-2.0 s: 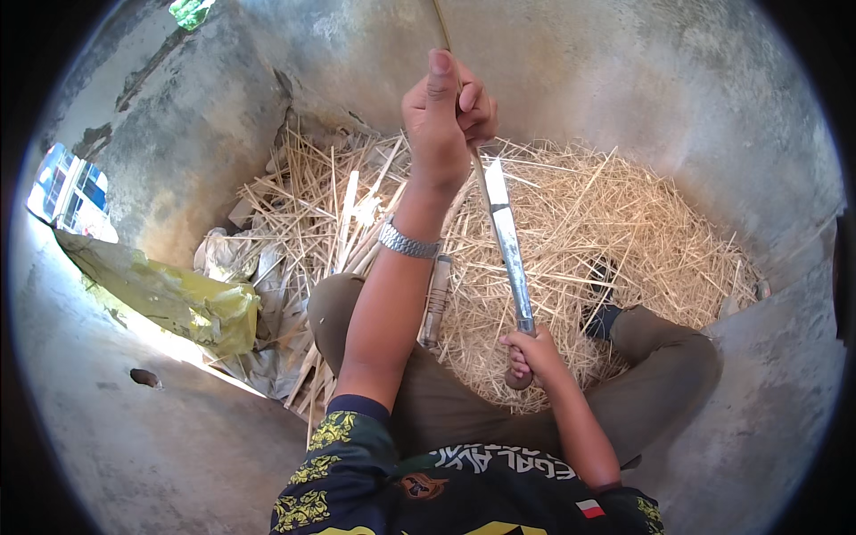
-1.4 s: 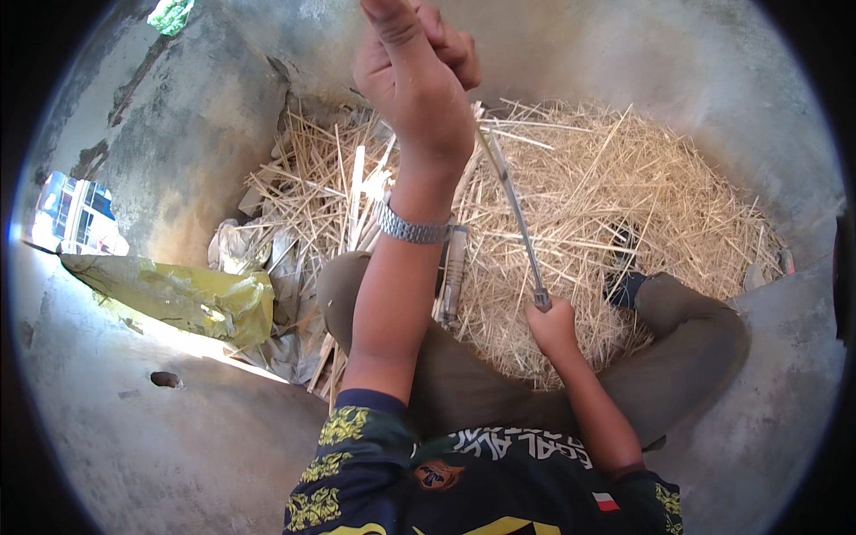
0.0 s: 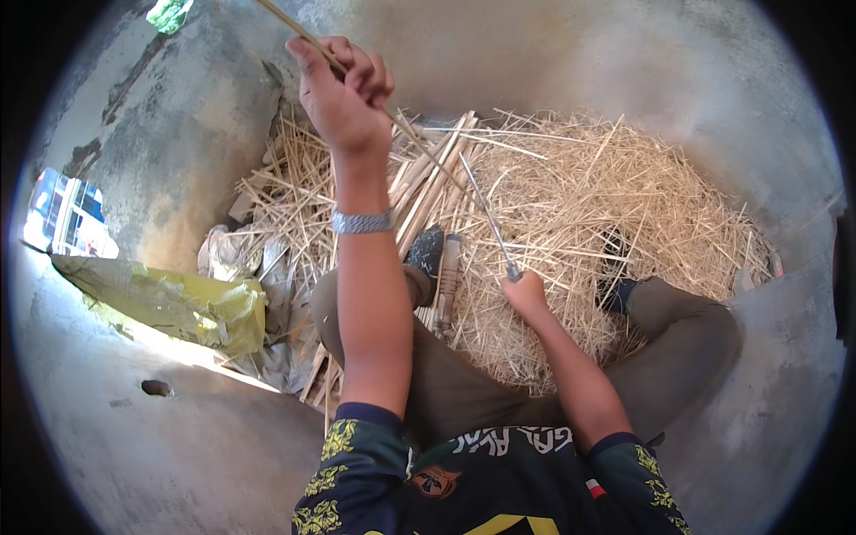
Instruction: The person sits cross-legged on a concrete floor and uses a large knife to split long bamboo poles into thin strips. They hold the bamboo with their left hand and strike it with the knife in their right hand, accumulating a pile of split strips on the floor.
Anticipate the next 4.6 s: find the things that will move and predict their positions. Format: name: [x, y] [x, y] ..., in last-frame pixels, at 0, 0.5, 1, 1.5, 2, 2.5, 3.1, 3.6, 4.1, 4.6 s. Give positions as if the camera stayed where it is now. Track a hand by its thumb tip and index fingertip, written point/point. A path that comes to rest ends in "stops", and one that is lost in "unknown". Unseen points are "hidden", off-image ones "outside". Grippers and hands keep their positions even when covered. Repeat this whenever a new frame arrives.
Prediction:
large knife: [490, 221] [504, 246] [549, 199] [591, 187] [615, 224] [628, 166] [541, 252] [538, 259] [490, 253] [524, 256]
long bamboo strip: [395, 120] [414, 177] [350, 247] [352, 232] [379, 261] [371, 189] [468, 151] [431, 135] [414, 122] [432, 115]
left hand: [279, 46]/[357, 59] [142, 163]/[284, 166] unknown
right hand: [508, 281]/[513, 288] [511, 284]/[515, 292] [552, 247]/[552, 255] [593, 242]/[592, 247] [609, 247]/[611, 255] [607, 206]/[612, 226] [540, 327]/[529, 354] [539, 331]/[526, 355] [519, 336]/[527, 353] [535, 326]/[551, 333]

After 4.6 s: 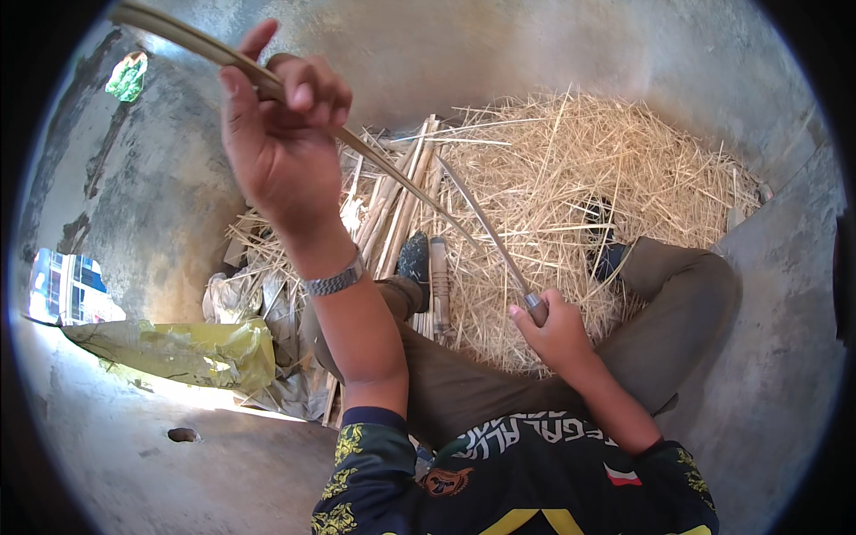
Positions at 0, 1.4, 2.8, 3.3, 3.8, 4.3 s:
large knife: [498, 243] [462, 253] [499, 222] [458, 245] [467, 254] [482, 259]
long bamboo strip: [345, 136] [328, 131] [317, 135] [290, 198] [296, 205] [303, 201]
left hand: [217, 84]/[274, 28] [250, 63]/[218, 37] [264, 71]/[233, 60] [229, 109]/[205, 105] [233, 109]/[209, 102] [224, 90]/[233, 77]
right hand: [522, 309]/[541, 312] [512, 336]/[522, 362] [540, 323]/[532, 357] [518, 356]/[523, 389] [503, 327]/[512, 365] [513, 308]/[519, 343]

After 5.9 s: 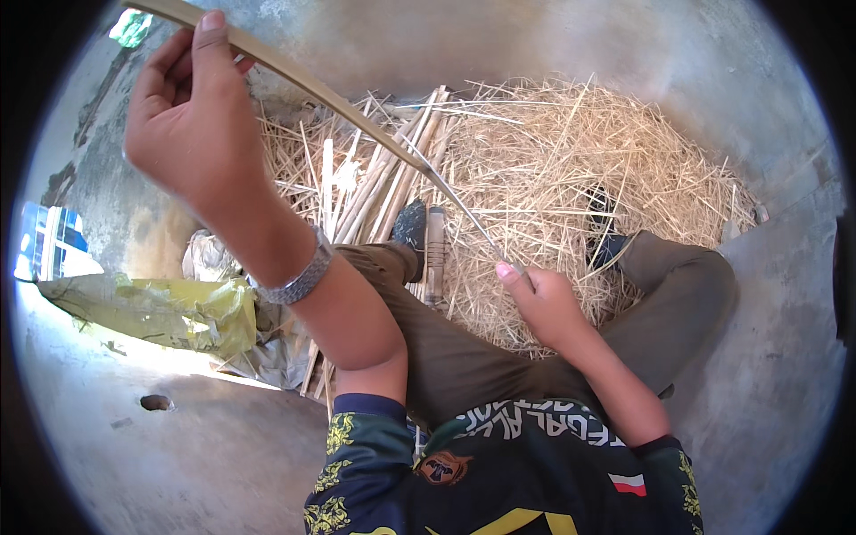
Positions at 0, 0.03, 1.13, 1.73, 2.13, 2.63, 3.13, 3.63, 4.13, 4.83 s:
large knife: [475, 223] [474, 221] [468, 218] [451, 203] [503, 165] [521, 141] [528, 145] [598, 154] [570, 140] [495, 190]
long bamboo strip: [341, 107] [340, 107] [357, 102] [321, 179] [311, 201] [326, 198] [329, 208] [370, 244] [283, 166] [411, 100]
left hand: [221, 18]/[197, 33] [219, 20]/[196, 35] [213, 7]/outside unknown
right hand: [505, 270]/[528, 307] [502, 269]/[526, 306] [490, 256]/[505, 281] [487, 259]/[500, 282] [520, 216]/[527, 233] [555, 194]/[573, 210] [543, 192]/[552, 216] [589, 189]/[581, 220] [553, 201]/[564, 220] [508, 262]/[518, 274]

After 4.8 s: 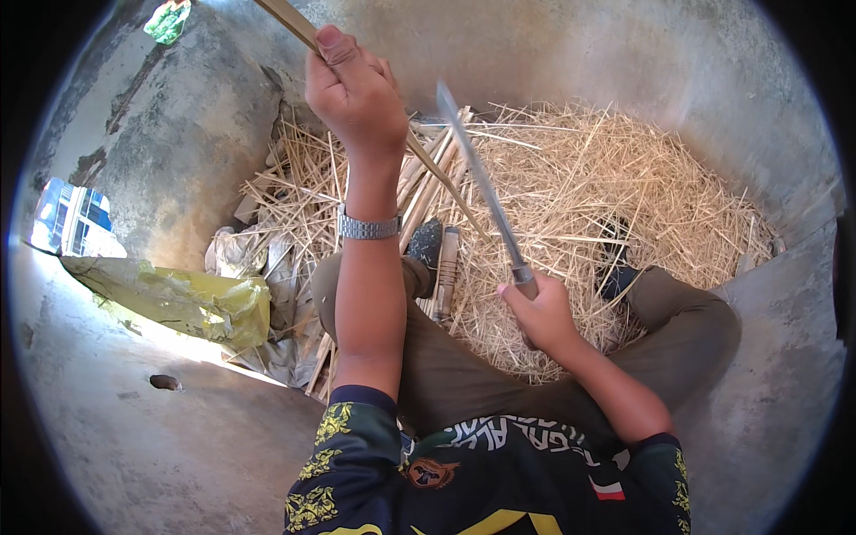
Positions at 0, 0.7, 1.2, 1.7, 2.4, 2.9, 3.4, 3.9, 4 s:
large knife: [498, 217] [513, 194] [480, 230] [513, 184] [480, 231] [465, 232] [469, 222] [467, 234] [469, 215]
long bamboo strip: [405, 136] [374, 130] [368, 108] [366, 118] [378, 121] [351, 133] [358, 129] [360, 135] [343, 134]
left hand: [324, 30]/[358, 64] [290, 53]/[330, 72] [255, 38]/[330, 47] [229, 49]/[296, 75] [231, 69]/[315, 83] [236, 80]/[292, 107] [231, 83]/[288, 108] [237, 77]/[296, 107] [223, 90]/[280, 115]
right hand: [505, 287]/[514, 299] [504, 286]/[509, 298] [503, 302]/[516, 313] [517, 281]/[527, 296] [513, 297]/[524, 307] [506, 301]/[522, 310] [510, 288]/[519, 299] [504, 305]/[513, 317] [513, 293]/[524, 304]

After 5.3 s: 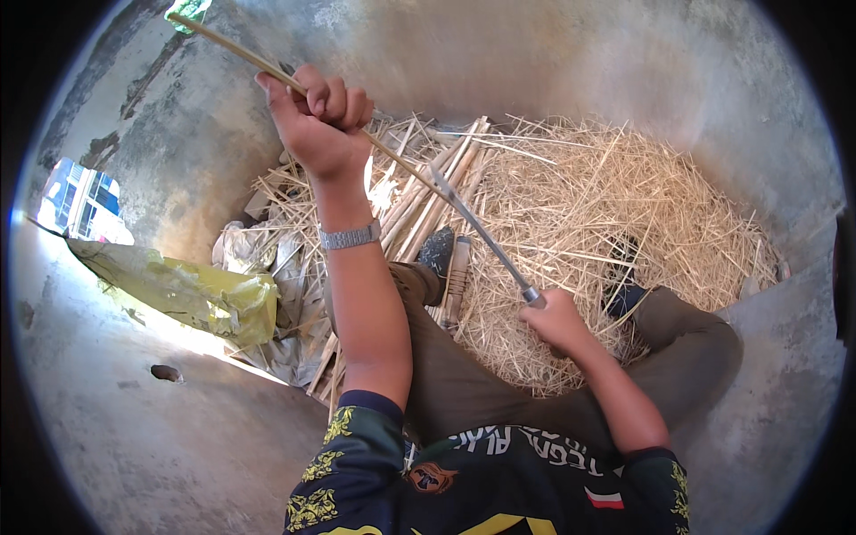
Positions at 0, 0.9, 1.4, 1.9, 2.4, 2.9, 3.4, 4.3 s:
large knife: [492, 245] [542, 208] [506, 242] [580, 205] [477, 233] [494, 263] [451, 223] [464, 223]
long bamboo strip: [369, 138] [373, 142] [385, 138] [385, 147] [374, 142] [398, 141] [363, 147] [416, 128]
left hand: [253, 82]/[314, 109] [250, 86]/[315, 112] [236, 98]/[323, 106] [240, 92]/[320, 102] [226, 112]/[309, 106] [244, 85]/[336, 98] [211, 124]/[295, 118] [400, 69]/[420, 99]
right hand: [524, 313]/[536, 324] [540, 291]/[551, 301] [545, 303]/[556, 312] [534, 288]/[542, 301] [503, 304]/[514, 314] [513, 301]/[517, 309] [481, 290]/[488, 301] [475, 269]/[480, 274]

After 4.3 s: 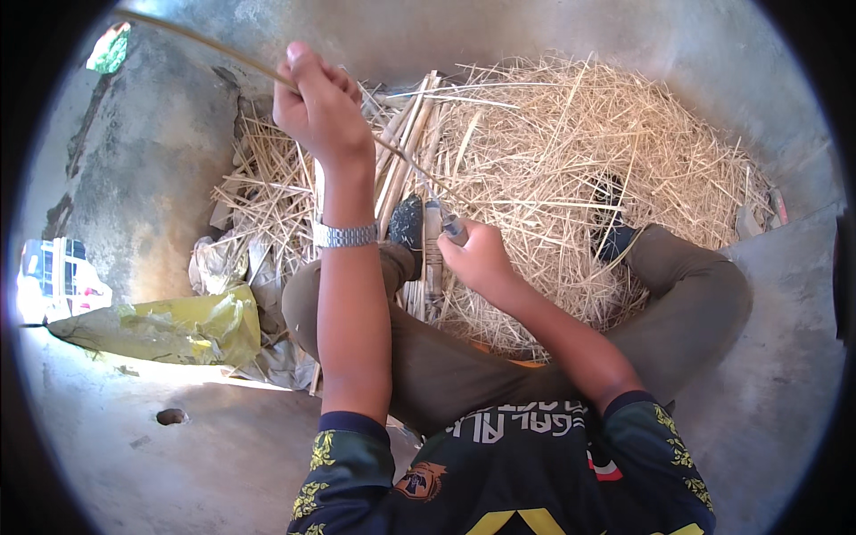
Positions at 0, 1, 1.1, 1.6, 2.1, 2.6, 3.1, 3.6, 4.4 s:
large knife: [421, 191] [477, 136] [454, 153] [476, 164] [488, 162] [579, 179] [586, 126] [503, 106] [483, 216]
long bamboo strip: [328, 104] [357, 210] [350, 225] [255, 274] [246, 315] [365, 344] [219, 228] [207, 165] [380, 93]
right hand: [443, 240]/[450, 243] [511, 205]/[515, 212] [498, 218]/[500, 220] [523, 215]/[527, 218] [523, 209]/[527, 210] [564, 203]/[565, 211] [569, 169]/[571, 178] [588, 172]/[592, 172] [501, 297]/[512, 310]

